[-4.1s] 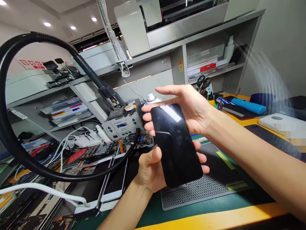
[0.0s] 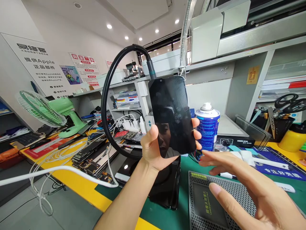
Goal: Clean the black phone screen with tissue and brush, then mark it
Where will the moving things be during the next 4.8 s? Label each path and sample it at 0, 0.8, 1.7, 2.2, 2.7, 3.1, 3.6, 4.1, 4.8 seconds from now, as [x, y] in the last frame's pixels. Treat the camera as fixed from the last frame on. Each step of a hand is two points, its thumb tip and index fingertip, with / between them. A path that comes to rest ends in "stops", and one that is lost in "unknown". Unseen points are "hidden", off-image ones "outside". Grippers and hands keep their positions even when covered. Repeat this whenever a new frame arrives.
black phone screen with silver back: [172, 116] [176, 119] [256, 149] [200, 178] [191, 161] [185, 150] [192, 161] [199, 168] [204, 168]
left hand: [155, 123]/[191, 115] [161, 124]/[197, 122] [252, 167]/[229, 144] unknown
right hand: [214, 189]/[208, 156] [213, 186]/[207, 157] outside/[248, 166] [245, 164]/[218, 167] [242, 141]/[229, 178] [244, 152]/[254, 161] [250, 155]/[236, 158] [247, 158]/[251, 173] [251, 164]/[259, 181]

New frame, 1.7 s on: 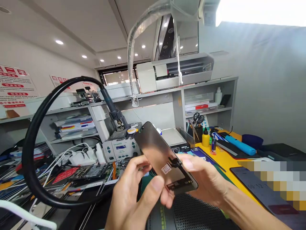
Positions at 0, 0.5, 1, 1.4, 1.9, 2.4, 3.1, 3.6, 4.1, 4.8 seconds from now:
black phone screen with silver back: [165, 160] [140, 197] [135, 183] [132, 173] [136, 182] [141, 187] [143, 186] [137, 187] [137, 179] [139, 177]
right hand: [181, 165]/[161, 174] [170, 170]/[155, 179] [171, 152]/[165, 185] [172, 160]/[178, 165] [174, 162]/[168, 166] [170, 165]/[174, 175] [170, 169]/[175, 180] [168, 176]/[172, 187] [157, 189]/[163, 207] [155, 190]/[158, 213]

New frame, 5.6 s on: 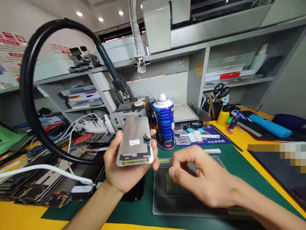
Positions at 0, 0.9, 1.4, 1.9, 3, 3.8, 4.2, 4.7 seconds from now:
black phone screen with silver back: [136, 141] [135, 141] [135, 141] [147, 156] [148, 157] stops
white marker pen: [209, 151] [201, 135] [197, 128] [199, 154] [201, 158] stops
left hand: [122, 130]/[155, 130] [122, 132]/[148, 125] [124, 131]/[148, 124] [132, 142]/[163, 139] [132, 146]/[160, 136] [134, 147]/[161, 136] [133, 148]/[163, 138] [133, 147]/[164, 141]
right hand: [173, 166]/[185, 176] [199, 130]/[198, 132] [199, 123]/[199, 122] [182, 147]/[178, 155] [184, 152]/[177, 162] [185, 153]/[177, 163] [186, 154]/[177, 162] [186, 156]/[178, 161]

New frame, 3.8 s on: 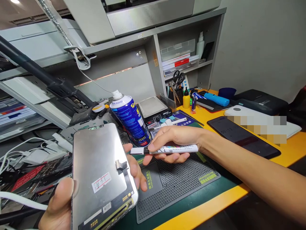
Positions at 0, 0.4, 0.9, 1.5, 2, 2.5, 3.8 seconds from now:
white marker pen: [164, 149] [164, 150] [165, 150] [164, 151] [164, 153] [165, 154] [169, 155]
left hand: [66, 176]/[121, 141] [66, 177]/[122, 143] [65, 177]/[124, 146] [62, 181]/[125, 149] [63, 179]/[123, 147] [65, 179]/[128, 148] unknown
right hand: [150, 150]/[145, 163] [150, 152]/[145, 162] [149, 154]/[145, 161] [149, 153]/[151, 153] [154, 151]/[146, 161] [154, 152]/[144, 157] [150, 156]/[154, 162]

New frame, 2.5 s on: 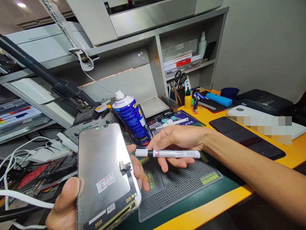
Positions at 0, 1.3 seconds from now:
right hand: [157, 152]/[146, 156] [153, 155]/[156, 162]

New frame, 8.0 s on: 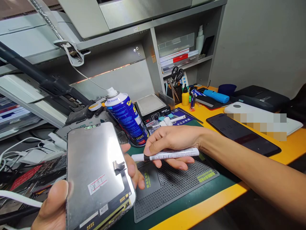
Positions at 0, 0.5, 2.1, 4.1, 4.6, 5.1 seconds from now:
left hand: [90, 159]/[113, 145] [61, 180]/[116, 142] [89, 159]/[113, 145] unknown
right hand: [148, 155]/[150, 162] [148, 155]/[154, 164] [148, 154]/[154, 165] [149, 154]/[153, 164] [148, 153]/[159, 167] [149, 151]/[155, 165]

